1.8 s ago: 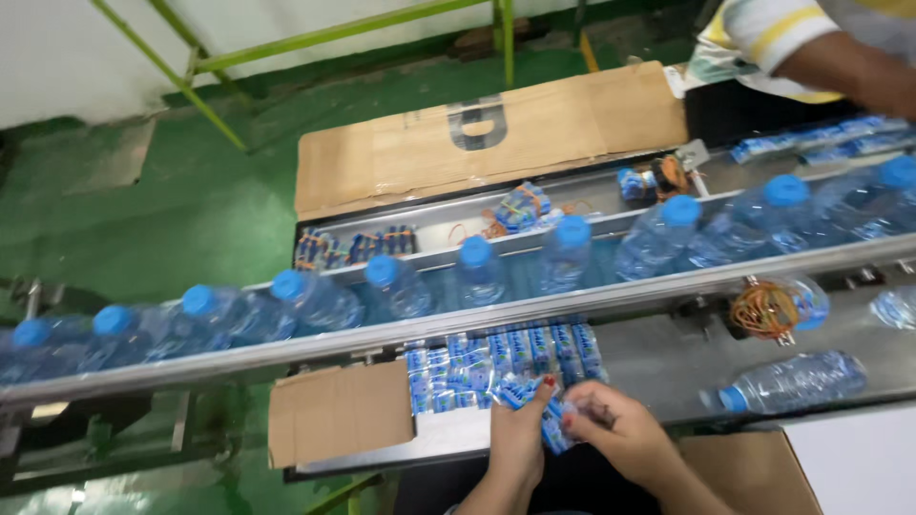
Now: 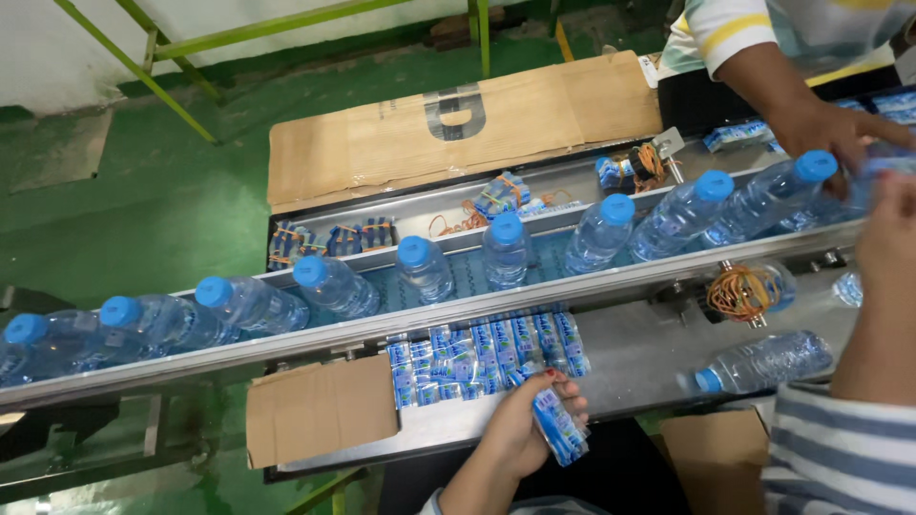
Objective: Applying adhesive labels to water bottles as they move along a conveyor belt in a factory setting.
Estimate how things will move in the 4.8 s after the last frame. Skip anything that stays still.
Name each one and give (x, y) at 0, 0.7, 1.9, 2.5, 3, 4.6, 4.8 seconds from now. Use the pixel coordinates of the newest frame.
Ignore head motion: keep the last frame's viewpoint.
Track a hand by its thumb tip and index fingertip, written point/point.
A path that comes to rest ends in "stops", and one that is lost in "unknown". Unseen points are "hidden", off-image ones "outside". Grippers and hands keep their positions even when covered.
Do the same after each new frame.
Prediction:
bunch of blue labels: (558, 425) (485, 337) (529, 452) (519, 418) (513, 439) (534, 409) (524, 394)
clear water bottle with blue cap: hidden (517, 255) (574, 397) (553, 378) (552, 401) (839, 322) (839, 322)
blue sleeve label: hidden hidden (574, 404) (547, 376) (609, 187) hidden hidden
left hand: (554, 381)/(566, 386) (522, 326)/(509, 312) (555, 448)/(561, 439) (565, 440)/(530, 396) (558, 464)/(540, 422) (537, 382)/(546, 385) (529, 377)/(534, 368)
right hand: (857, 166)/(850, 187) (682, 221)/(743, 169) (606, 375)/(552, 347) (550, 370)/(562, 315) (601, 206)/(629, 162) unknown

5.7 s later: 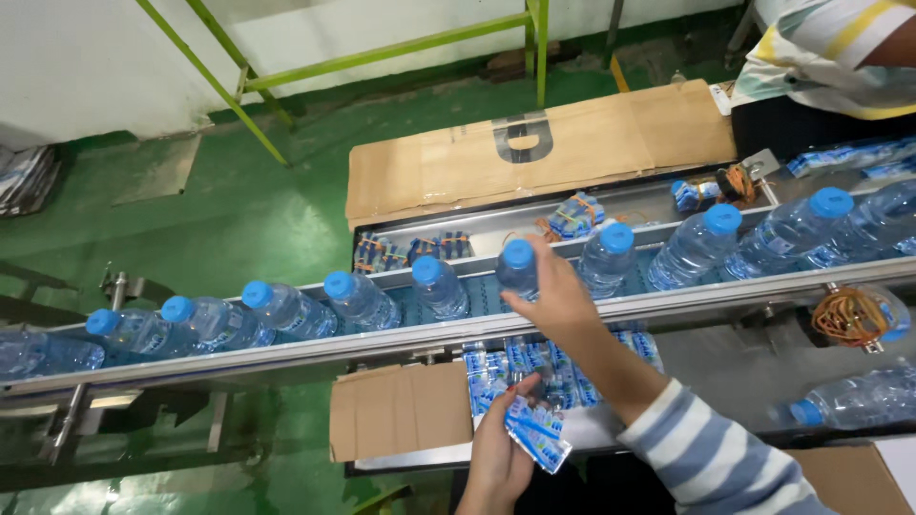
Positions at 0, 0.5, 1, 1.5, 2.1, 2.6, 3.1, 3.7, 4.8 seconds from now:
bunch of blue labels: (535, 432) (543, 422) (552, 420) (553, 424) (572, 440) (563, 433) (564, 421) (566, 439) (498, 425)
blue sleeve label: hidden hidden hidden (567, 414) (613, 241) (556, 277) hidden hidden hidden
blue sleeve label: hidden hidden hidden hidden hidden hidden (584, 432) (650, 224) hidden
left hand: (514, 395)/(539, 383) (534, 388)/(544, 379) (530, 388)/(552, 377) (549, 392)/(549, 385) (556, 398)/(574, 393) (549, 400)/(571, 392) (581, 407)/(565, 399) (551, 398)/(559, 404) (498, 396)/(498, 387)
right hand: (506, 302)/(527, 246) (576, 396)/(574, 391) (563, 292)/(589, 244) (580, 406)/(578, 410) (631, 251)/(636, 254) (544, 306)/(580, 232) (599, 434)/(590, 429) (668, 239)/(692, 268) (496, 384)/(511, 322)

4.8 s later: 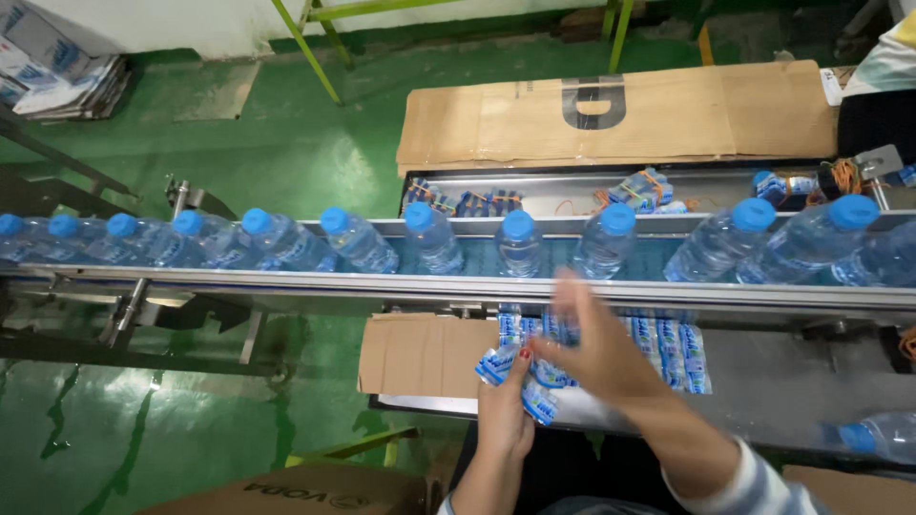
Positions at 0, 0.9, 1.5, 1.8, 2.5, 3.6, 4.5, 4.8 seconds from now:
bunch of blue labels: (524, 386) (566, 390) (597, 399) (593, 399) (629, 403) (631, 393) (638, 398) (669, 409)
blue sleeve label: hidden hidden (711, 216) (643, 254) hidden hidden hidden hidden
blue sleeve label: hidden hidden hidden hidden hidden hidden (656, 377) outside
left hand: (528, 359)/(529, 351) (556, 357)/(569, 351) (588, 361)/(606, 354) (581, 361)/(599, 357) (617, 357)/(639, 366) (615, 350)/(633, 356) (638, 361)/(633, 356) (654, 364)/(681, 367)
right hand: (532, 345)/(557, 288) (580, 310)/(636, 244) (725, 236)/(732, 242) (628, 282)/(690, 218) (862, 266)/(843, 283) (711, 365)/(702, 359) (684, 405)/(682, 392) outside

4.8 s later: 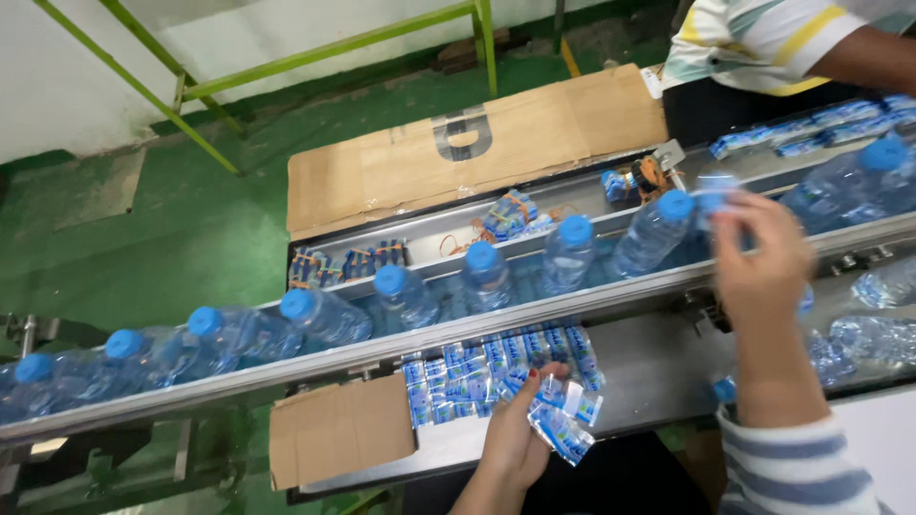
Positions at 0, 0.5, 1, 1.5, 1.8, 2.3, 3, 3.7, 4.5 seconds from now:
bunch of blue labels: (558, 419) (550, 403) (583, 413) (617, 376) (651, 393) (652, 392) (652, 394) (654, 394) (645, 409)
blue sleeve label: hidden hidden hidden hidden (714, 351) (822, 199) hidden hidden hidden
left hand: (536, 379)/(561, 375) (546, 372)/(547, 368) (573, 375)/(592, 375) (624, 353)/(620, 356) (654, 351)/(657, 359) (646, 354)/(670, 357) (646, 361)/(671, 357) (647, 366)/(661, 364) (642, 365)/(652, 373)
right hand: (722, 228)/(721, 238) (586, 366)/(604, 343) (852, 180)/(861, 195) (661, 377)/(672, 367) (756, 350)/(747, 348) (799, 209)/(877, 191) outside (765, 285)/(818, 256) outside

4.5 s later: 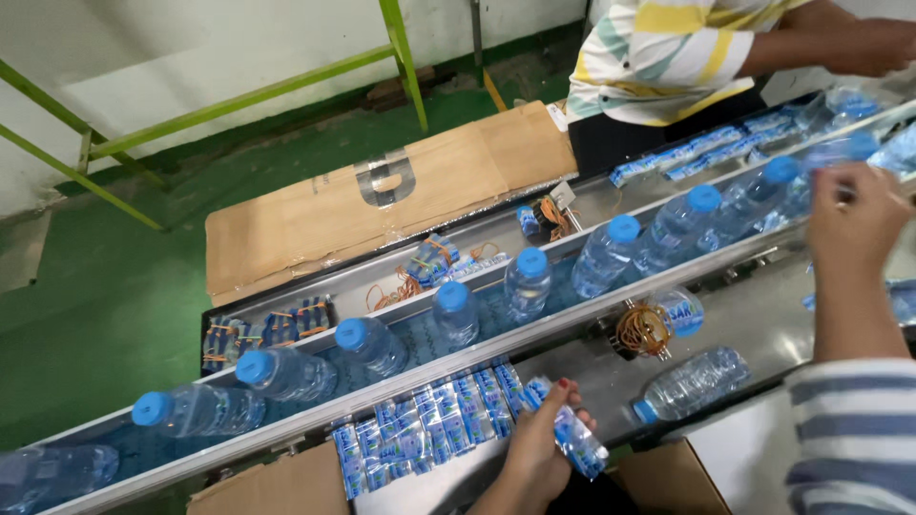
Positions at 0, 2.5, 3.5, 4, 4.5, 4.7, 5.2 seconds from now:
bunch of blue labels: (572, 433) hidden hidden (435, 476) (447, 490) (446, 498) (436, 501)
blue sleeve label: hidden hidden hidden hidden (467, 489) (466, 485) (419, 311)

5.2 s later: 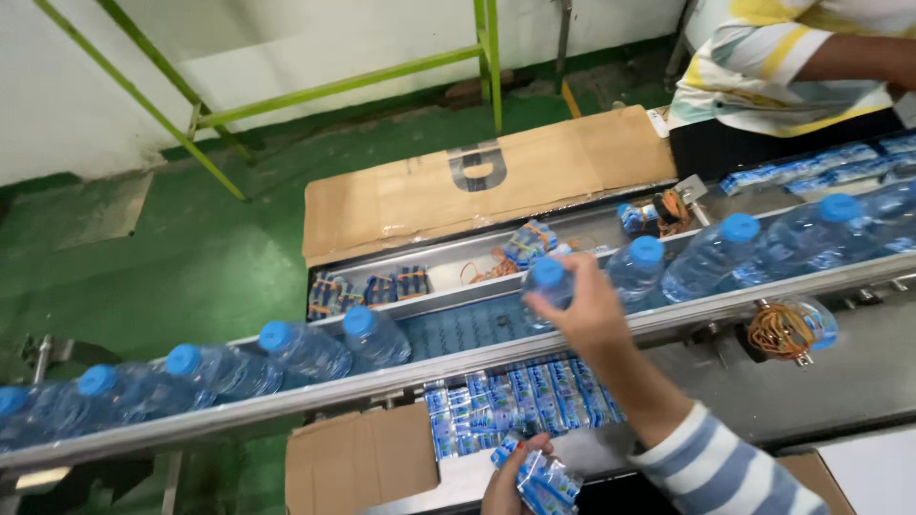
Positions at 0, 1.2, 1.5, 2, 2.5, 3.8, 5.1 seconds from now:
bunch of blue labels: (542, 479) (534, 494) (517, 488) (489, 457) (479, 462) (463, 472) (477, 458)
blue sleeve label: hidden (643, 322) (540, 293) hidden hidden hidden hidden
blue sleeve label: hidden hidden hidden (506, 448) (517, 313) hidden hidden
left hand: (524, 436)/(548, 444) (519, 457)/(521, 461) (504, 454)/(525, 443) (491, 435)/(478, 419) (469, 429)/(467, 442) (454, 440)/(453, 449) (457, 430)/(472, 418)
right hand: (531, 311)/(556, 275) (668, 332)/(663, 345) (533, 309)/(556, 287) (508, 455)/(514, 440) (538, 308)/(553, 329) (436, 353)/(446, 274) (472, 417)/(492, 350)

